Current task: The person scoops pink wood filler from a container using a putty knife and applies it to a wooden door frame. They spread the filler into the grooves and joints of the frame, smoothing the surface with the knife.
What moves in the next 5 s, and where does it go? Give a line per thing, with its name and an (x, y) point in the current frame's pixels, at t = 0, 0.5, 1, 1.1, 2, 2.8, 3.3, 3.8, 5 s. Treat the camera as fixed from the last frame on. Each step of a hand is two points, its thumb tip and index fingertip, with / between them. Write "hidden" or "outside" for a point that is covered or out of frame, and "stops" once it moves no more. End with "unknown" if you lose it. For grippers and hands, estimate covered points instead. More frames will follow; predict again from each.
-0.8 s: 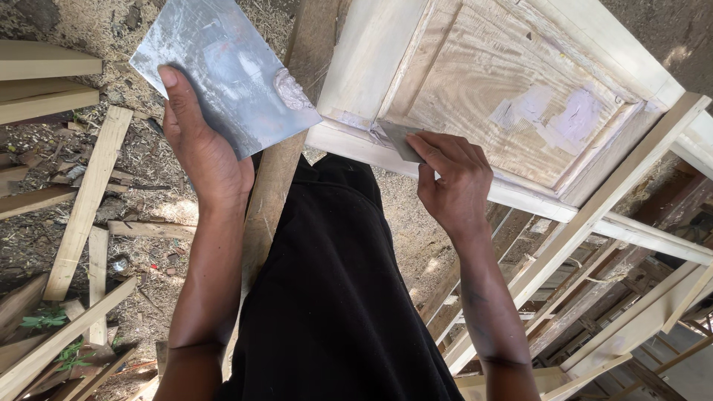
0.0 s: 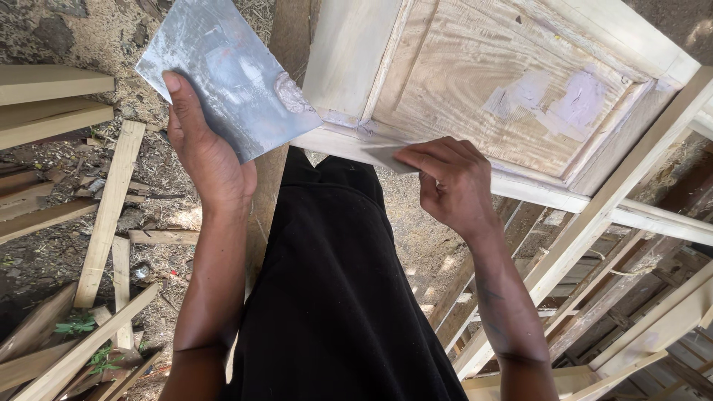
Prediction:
large metal plate with pink filler: (226, 78) (227, 80) (224, 75) (226, 73) (307, 91) (235, 58) (226, 70) (229, 69) (247, 69)
small metal putty scraper: (392, 155) (380, 145) (397, 140) (392, 137) (424, 149) (411, 141) (394, 148) (395, 142) (388, 149)
left hand: (169, 88)/(196, 54) (171, 93)/(196, 61) (169, 86)/(195, 54) (170, 84)/(197, 53) (243, 94)/(279, 61) (191, 62)/(229, 77) (176, 81)/(203, 54) (183, 78)/(215, 54) (201, 75)/(237, 59)
right hand: (428, 163)/(398, 156) (407, 155)/(381, 142) (426, 152)/(403, 137) (421, 156)/(398, 139) (423, 166)/(421, 153) (439, 150)/(412, 141) (409, 167)/(384, 150) (412, 163)/(392, 141) (415, 166)/(387, 150)

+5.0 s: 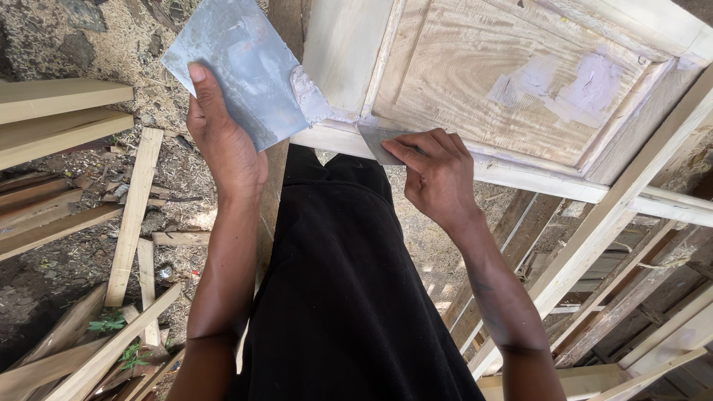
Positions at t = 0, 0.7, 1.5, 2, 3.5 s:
large metal plate with pink filler: (243, 71) (230, 77) (225, 74) (226, 72) (314, 63)
small metal putty scraper: (389, 144) (396, 123) (407, 130) (386, 126) (451, 140)
left hand: (198, 79)/(235, 62) (184, 84)/(222, 68) (178, 84)/(214, 67) (181, 79)/(220, 68) (270, 59)/(297, 97)
right hand: (417, 160)/(388, 144) (421, 131)/(399, 121) (423, 134)/(405, 127) (412, 136)/(390, 131) (480, 157)/(449, 143)

